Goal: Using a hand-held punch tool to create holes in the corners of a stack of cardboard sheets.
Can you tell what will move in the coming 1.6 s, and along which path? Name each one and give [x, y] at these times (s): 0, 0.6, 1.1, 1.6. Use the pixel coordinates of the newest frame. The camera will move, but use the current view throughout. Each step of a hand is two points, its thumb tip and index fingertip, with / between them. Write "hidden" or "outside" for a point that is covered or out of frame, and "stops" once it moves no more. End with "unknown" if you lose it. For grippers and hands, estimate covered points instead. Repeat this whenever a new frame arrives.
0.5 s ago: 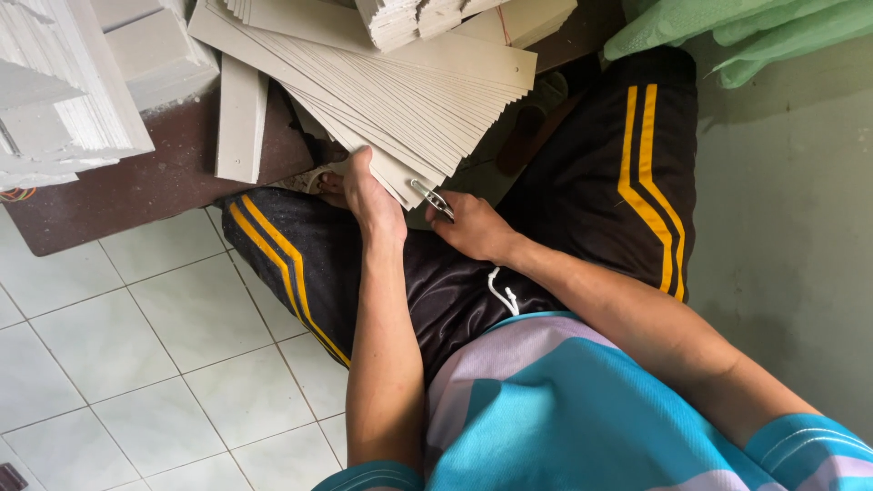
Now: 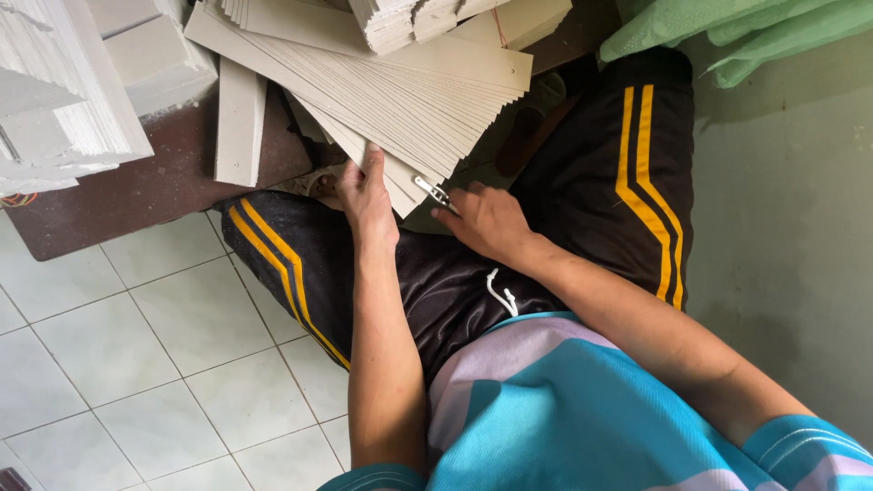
metal hand-held hole punch: [436, 194] [431, 211] [427, 210] [432, 205]
right hand: [440, 213]/[456, 211] [432, 229]/[452, 236] [422, 230]/[431, 230] [431, 225]/[443, 221]

